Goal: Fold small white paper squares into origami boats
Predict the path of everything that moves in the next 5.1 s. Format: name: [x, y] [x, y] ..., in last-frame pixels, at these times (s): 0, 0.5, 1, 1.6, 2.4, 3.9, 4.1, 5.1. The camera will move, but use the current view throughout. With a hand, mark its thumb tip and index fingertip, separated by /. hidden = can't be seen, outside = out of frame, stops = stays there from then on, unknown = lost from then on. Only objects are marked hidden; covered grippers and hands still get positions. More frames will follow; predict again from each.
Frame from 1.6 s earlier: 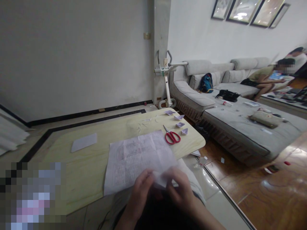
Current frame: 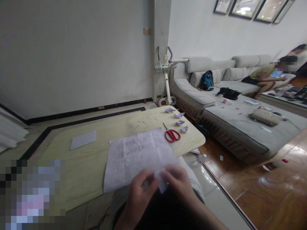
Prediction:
left hand: [158, 176]/[158, 179] [155, 174]/[154, 182] [156, 174]/[158, 177] [153, 171]/[156, 173] [158, 173]/[161, 175] stops
right hand: [162, 171]/[162, 179] [160, 174]/[163, 183] [162, 174]/[160, 172] [163, 177]/[161, 180] [164, 181]/[164, 184] [160, 173]/[162, 178] [160, 174]/[162, 179] [161, 174]/[165, 181]

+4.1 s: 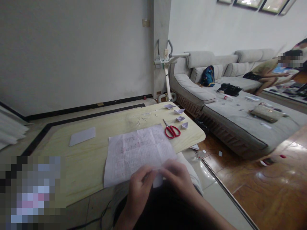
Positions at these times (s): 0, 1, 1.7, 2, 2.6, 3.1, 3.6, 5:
left hand: [156, 169]/[159, 173] [156, 170]/[159, 174] [156, 170]/[159, 177] [157, 170]/[160, 178] [153, 168]/[158, 172] [152, 169]/[156, 173] [157, 169]/[152, 185] [156, 168]/[153, 182]
right hand: [160, 169]/[162, 174] [160, 170]/[165, 176] [161, 172]/[165, 178] [162, 172]/[168, 179] [161, 168]/[162, 173] [160, 169]/[161, 175] [161, 166]/[167, 176] [161, 167]/[165, 178]

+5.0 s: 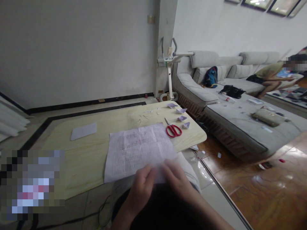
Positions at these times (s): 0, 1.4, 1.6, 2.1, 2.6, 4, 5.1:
small white paper square: [159, 173] [156, 169] [156, 169] [155, 165] [154, 164] [156, 167] [157, 172]
left hand: [156, 166]/[153, 180] [151, 163]/[150, 173] [150, 161]/[152, 170] [149, 162]/[150, 163] [147, 164]/[145, 162] [156, 168]/[157, 168] [155, 165]/[156, 162]
right hand: [162, 165]/[165, 176] [159, 176]/[159, 167] [157, 181]/[155, 166] [160, 172]/[156, 163] [159, 172]/[155, 164] [160, 172]/[159, 168] [160, 171]/[158, 166]

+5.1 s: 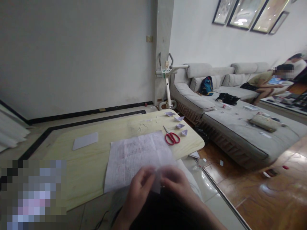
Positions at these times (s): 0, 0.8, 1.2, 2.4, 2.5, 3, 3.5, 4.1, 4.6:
left hand: [154, 173]/[156, 170] [153, 173]/[156, 177] [158, 173]/[156, 168] [162, 177]/[163, 183] [162, 177]/[164, 182] [162, 175]/[164, 177] [162, 176]/[163, 185] [164, 176]/[160, 189] [170, 179]/[163, 194]
right hand: [160, 179]/[158, 174] [159, 176]/[160, 175] [161, 174]/[163, 173] [164, 174]/[165, 178] [164, 175]/[165, 178] [161, 173]/[161, 177] [161, 172]/[163, 178] [161, 172]/[161, 178] [161, 174]/[164, 181]

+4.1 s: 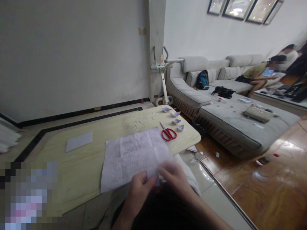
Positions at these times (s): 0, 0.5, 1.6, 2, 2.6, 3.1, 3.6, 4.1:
small white paper square: [157, 175] [157, 176] [158, 182] [158, 181] [156, 175] [154, 176] [154, 180] [157, 178]
left hand: [160, 172]/[157, 185] [167, 175]/[159, 190] [158, 178]/[157, 196] [158, 176]/[155, 196] [156, 178]/[157, 172] [149, 171]/[153, 174] [149, 174]/[149, 187] [152, 172]/[153, 182]
right hand: [157, 169]/[159, 174] [158, 170]/[161, 177] [159, 172]/[166, 180] [160, 171]/[167, 181] [157, 179]/[162, 185] [159, 172]/[160, 173] [158, 178]/[157, 181] [163, 182]/[154, 179]

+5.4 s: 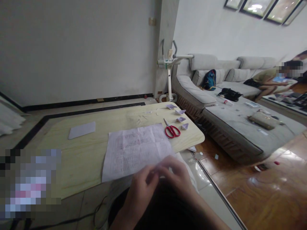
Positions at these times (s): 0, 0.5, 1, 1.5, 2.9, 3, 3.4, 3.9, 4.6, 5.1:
small white paper square: [156, 171] [159, 172] [162, 176] [159, 177] [155, 174] [154, 173] [155, 174] [154, 172] [156, 169] [157, 168]
left hand: [158, 172]/[162, 171] [160, 173]/[162, 182] [161, 173]/[163, 187] [156, 172]/[156, 187] [150, 178]/[151, 176] [149, 180]/[150, 173] [148, 172]/[151, 166] [153, 168]/[157, 167] [155, 167]/[155, 171] [153, 167]/[155, 173]
right hand: [159, 166]/[158, 170] [160, 168]/[162, 172] [161, 164]/[165, 172] [160, 167]/[165, 174] [157, 171]/[159, 179] [157, 171]/[160, 181] [158, 174]/[157, 183] [157, 168]/[154, 173] [159, 167]/[163, 169] [154, 170]/[157, 169]

